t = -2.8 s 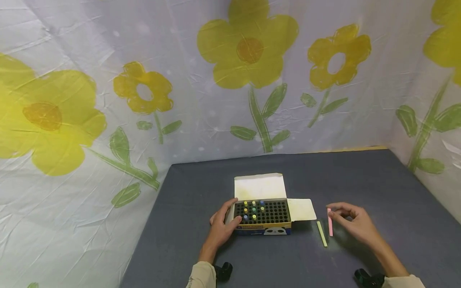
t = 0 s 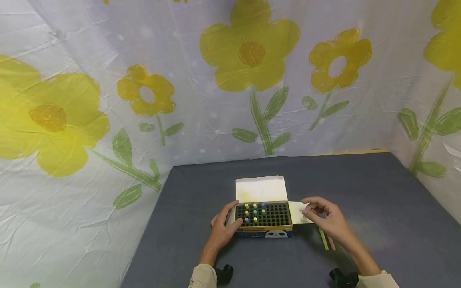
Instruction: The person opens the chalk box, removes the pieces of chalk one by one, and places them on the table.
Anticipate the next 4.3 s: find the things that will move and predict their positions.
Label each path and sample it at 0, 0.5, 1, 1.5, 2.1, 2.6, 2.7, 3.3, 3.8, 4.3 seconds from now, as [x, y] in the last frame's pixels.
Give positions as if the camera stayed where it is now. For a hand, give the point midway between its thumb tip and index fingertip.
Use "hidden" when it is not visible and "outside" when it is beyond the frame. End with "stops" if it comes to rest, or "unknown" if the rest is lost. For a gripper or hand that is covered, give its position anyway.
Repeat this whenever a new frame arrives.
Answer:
right hand: [297, 207] [278, 209] [266, 209] [261, 209] [257, 212] [258, 212] [258, 212] [257, 211] [257, 209] [258, 203]

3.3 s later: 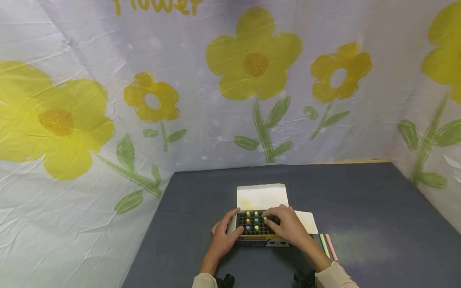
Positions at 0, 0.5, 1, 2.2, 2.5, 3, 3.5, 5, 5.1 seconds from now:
yellow-green chalk stick: [265, 219] [265, 219] [265, 216] [309, 222] [322, 227] [338, 240] [336, 246] stops
right hand: [259, 219] [259, 217] [260, 211] [305, 210] [317, 214] [328, 227] [324, 233] [310, 212] [305, 211]

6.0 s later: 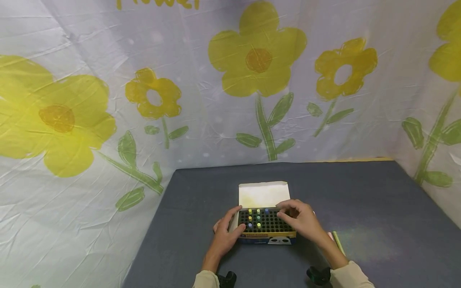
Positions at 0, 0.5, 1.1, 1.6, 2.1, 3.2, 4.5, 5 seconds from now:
blue chalk stick: [267, 211] [267, 211] [267, 211] [266, 210] [267, 209] [267, 205] [290, 218] [312, 222]
right hand: [273, 211] [265, 212] [262, 211] [262, 211] [262, 211] [262, 203] [285, 207] [306, 210]

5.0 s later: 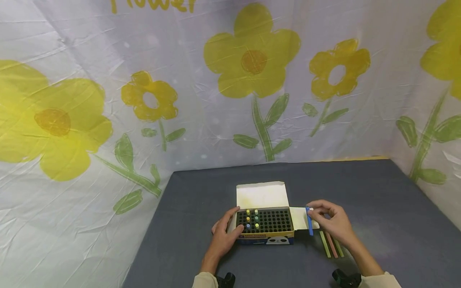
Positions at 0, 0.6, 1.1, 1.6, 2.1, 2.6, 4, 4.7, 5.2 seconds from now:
blue chalk stick: [310, 221] [338, 232] [344, 243] [341, 235] hidden hidden [345, 244] stops
right hand: [303, 210] [330, 220] [332, 229] [331, 233] [330, 223] [318, 210] [258, 222] [251, 227] [251, 227]

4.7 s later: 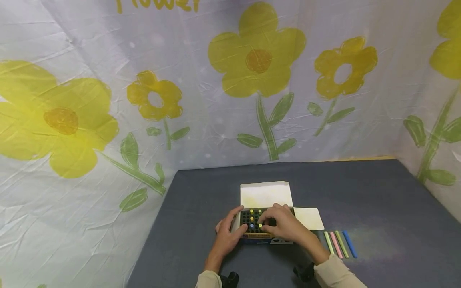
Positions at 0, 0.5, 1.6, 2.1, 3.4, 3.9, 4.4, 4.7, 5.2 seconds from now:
pale yellow chalk stick: [260, 226] [260, 225] [259, 220] [264, 217] [327, 221] [350, 234] [356, 243] stops
right hand: [255, 227] [255, 226] [253, 214] [259, 206] [320, 209] [338, 221] [343, 230] stops

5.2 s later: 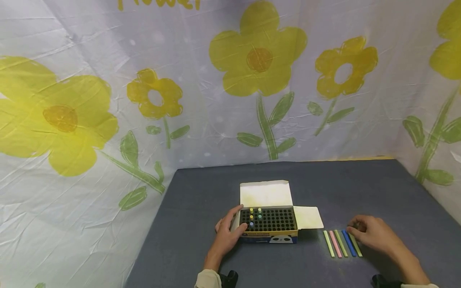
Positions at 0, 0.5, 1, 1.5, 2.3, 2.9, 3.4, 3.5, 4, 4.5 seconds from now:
right hand: [341, 228] [332, 213] [316, 205] [291, 205] [270, 210] [259, 216] [255, 217] stops

